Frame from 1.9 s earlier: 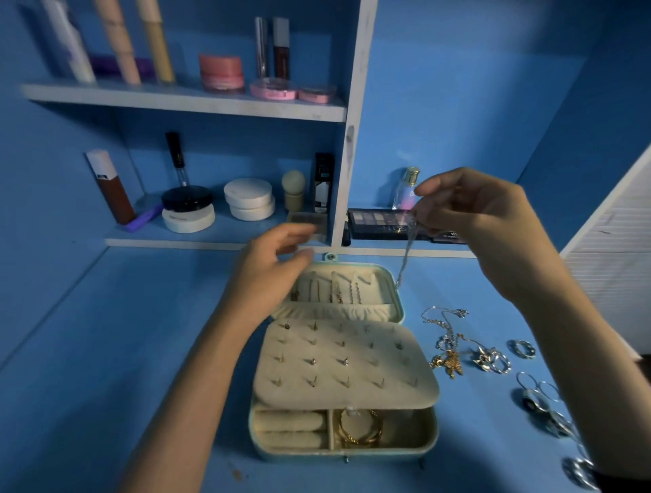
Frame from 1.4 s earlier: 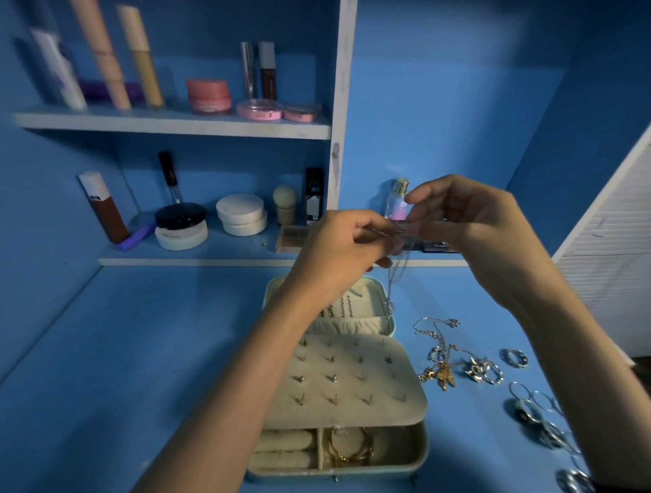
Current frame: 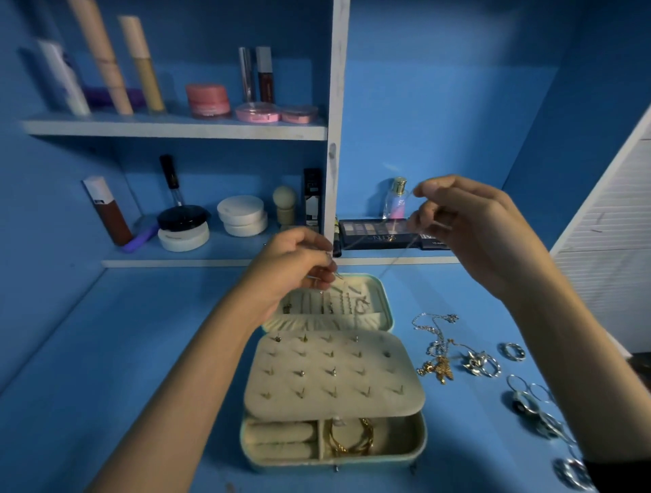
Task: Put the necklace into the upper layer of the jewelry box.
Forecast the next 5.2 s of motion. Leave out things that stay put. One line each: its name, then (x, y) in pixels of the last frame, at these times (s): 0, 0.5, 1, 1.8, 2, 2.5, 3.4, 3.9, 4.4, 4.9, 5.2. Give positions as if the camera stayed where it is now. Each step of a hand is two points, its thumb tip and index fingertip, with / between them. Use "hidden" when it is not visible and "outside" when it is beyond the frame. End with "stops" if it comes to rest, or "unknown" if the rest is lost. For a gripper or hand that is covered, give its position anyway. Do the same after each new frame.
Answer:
mint green jewelry box: (333, 374) (333, 374) (333, 374) (333, 374) (333, 374) (334, 372) (328, 362) stops
thin silver pendant necklace: (364, 285) (389, 301) (370, 297) (372, 305) (367, 303) (370, 305) (368, 286) (368, 288) (368, 290) (368, 284) (365, 289)
left hand: (328, 261)/(334, 253) (372, 241)/(374, 239) (353, 267)/(356, 268) (370, 282)/(373, 257) (351, 287)/(368, 282) (272, 279)/(274, 261) (272, 272)/(254, 243) (269, 270)/(246, 235) (269, 270)/(243, 235) stops
right hand: (424, 189)/(419, 197) (401, 206)/(396, 213) (375, 266)/(371, 271) (387, 273)/(371, 262) (385, 289)/(372, 288) (383, 299)/(391, 299) (374, 308)/(372, 298) (382, 309)/(379, 296) (380, 312)/(384, 308) (374, 317)/(365, 302) (370, 314)/(365, 291)

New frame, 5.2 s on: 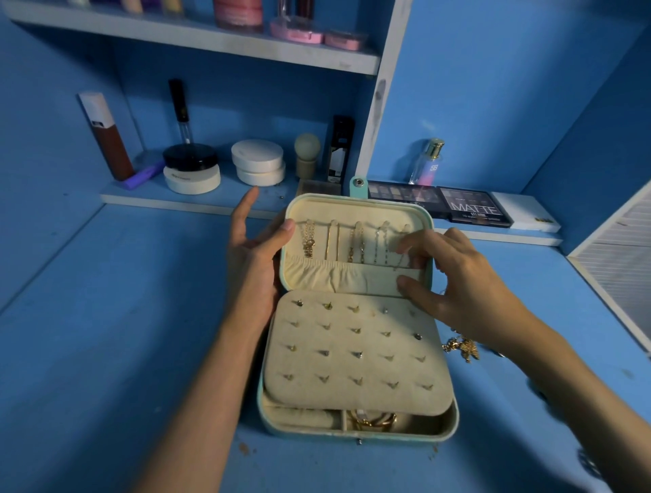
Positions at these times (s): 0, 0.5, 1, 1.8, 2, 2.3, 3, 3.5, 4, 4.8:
mint green jewelry box: (357, 326) (357, 326) (355, 323) (355, 324) (355, 325) (355, 330) (356, 336) (361, 339) stops
silver chain necklace with charm: (461, 323) (461, 323) (461, 323) (461, 323) (461, 323) (461, 323) (465, 317) (472, 286) (480, 264) (503, 249)
left hand: (294, 225)/(262, 183) (294, 225)/(260, 183) (289, 224)/(253, 183) (292, 226)/(256, 185) (294, 226)/(261, 187) (294, 232)/(275, 196) (293, 236)/(286, 203) (298, 231)/(286, 200) (463, 251)/(468, 242) (468, 207)/(470, 198)
right hand: (398, 282)/(397, 257) (401, 274)/(399, 241) (403, 288)/(409, 277) (403, 287)/(409, 283) (405, 279)/(395, 268) (436, 265)/(423, 248) (450, 296)/(448, 300) (468, 264)/(469, 271) (480, 190)/(481, 200) (487, 188)/(477, 200)

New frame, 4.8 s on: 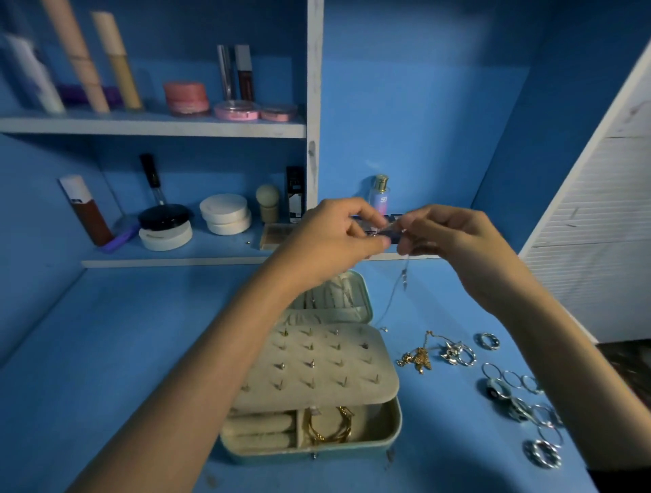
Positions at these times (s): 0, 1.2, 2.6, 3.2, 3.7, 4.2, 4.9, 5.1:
mint green jewelry box: (313, 366) (313, 366) (313, 366) (313, 366) (311, 364) (294, 356) (285, 355) (283, 355)
silver chain necklace with charm: (400, 272) (270, 251) (267, 298) (289, 300) (258, 297) (255, 291) (254, 285) (253, 285)
left hand: (387, 237)/(388, 230) (289, 149)/(302, 154) (260, 284)/(257, 258) (244, 278)/(250, 265) (251, 281)/(252, 257) (243, 272)/(238, 244) (239, 269)/(224, 238) (238, 268)/(223, 238)
right hand: (401, 220)/(394, 231) (298, 262)/(288, 233) (278, 285)/(264, 277) (316, 297)/(299, 298) (271, 293)/(270, 294) (280, 305)/(274, 300) (276, 305)/(255, 277) (277, 306)/(256, 293)

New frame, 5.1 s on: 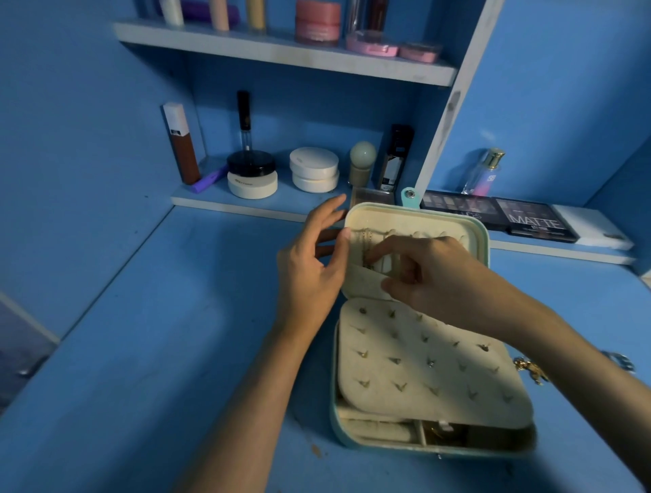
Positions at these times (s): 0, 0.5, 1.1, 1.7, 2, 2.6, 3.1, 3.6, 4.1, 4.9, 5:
right hand: (385, 279)/(363, 260) (393, 285)/(376, 276) (392, 265)/(383, 254) (364, 267)/(373, 267) (375, 264)/(374, 268) (370, 266)/(375, 264) (387, 240)/(388, 240) (390, 222)/(393, 223) (380, 237)/(376, 234) (378, 280)/(367, 266) (378, 281)/(365, 273)

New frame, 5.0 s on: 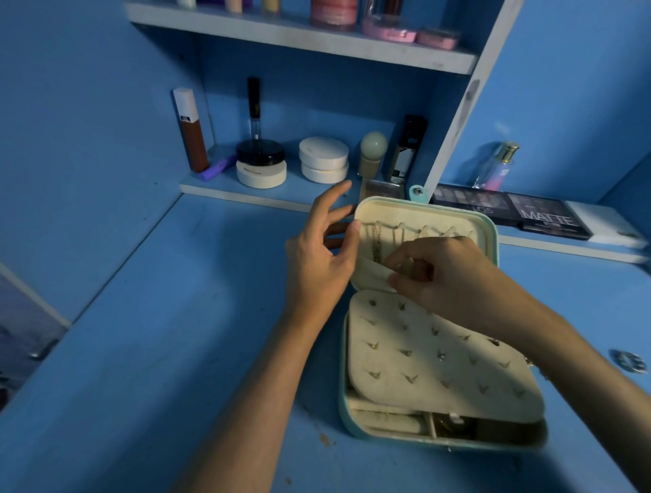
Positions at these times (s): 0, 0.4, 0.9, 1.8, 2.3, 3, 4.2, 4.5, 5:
mint green jewelry box: (437, 333) (438, 335) (438, 334) (434, 332) (423, 337) (437, 345) stops
gold pendant necklace: hidden hidden hidden hidden hidden (577, 373) (613, 253) (592, 243) (581, 250)
left hand: (355, 221)/(341, 181) (356, 220)/(340, 179) (355, 220)/(342, 181) (355, 224)/(344, 184) (353, 242)/(363, 231) (562, 284)/(576, 272) (557, 252)/(567, 247) (536, 253)/(555, 235) (526, 229)/(556, 197)
right hand: (389, 274)/(376, 265) (380, 261)/(363, 221) (393, 269)/(380, 271) (414, 263)/(391, 266) (504, 282)/(480, 288) (541, 356)/(541, 357) (605, 203)/(610, 208) (596, 208)/(600, 216) (563, 245)/(563, 226)

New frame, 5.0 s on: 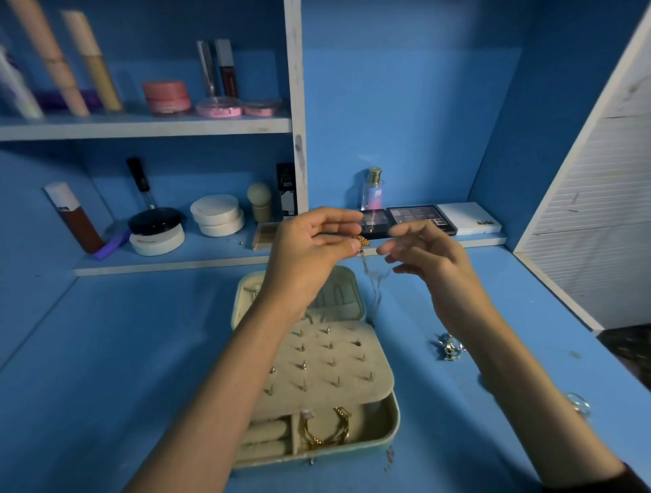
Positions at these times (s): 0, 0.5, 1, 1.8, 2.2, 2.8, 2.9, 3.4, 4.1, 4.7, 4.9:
mint green jewelry box: (315, 366) (315, 366) (315, 366) (315, 366) (315, 366) (315, 366) (315, 366) (315, 366) (317, 362) (303, 354) (300, 354)
gold pendant necklace: (368, 260) (370, 256) (288, 221) (291, 304) (256, 300) (271, 299) (270, 300) (254, 304) (250, 292) (250, 292) (251, 287)
left hand: (358, 246)/(364, 218) (352, 227)/(363, 200) (242, 191)/(233, 163) (273, 283)/(278, 252) (265, 260)/(269, 244) (264, 276)/(272, 273) (264, 285)/(269, 285) (261, 291)/(266, 264) (241, 275)/(246, 255) (232, 263)/(219, 235) (231, 262)/(216, 233)
right hand: (391, 252)/(389, 236) (375, 256)/(371, 257) (398, 245)/(415, 275) (306, 208)/(300, 226) (274, 241)/(269, 254) (285, 265)/(279, 269) (283, 276)/(278, 282) (274, 271)/(254, 256) (305, 307)/(299, 306) (293, 307)/(287, 302) (287, 306)/(270, 295)

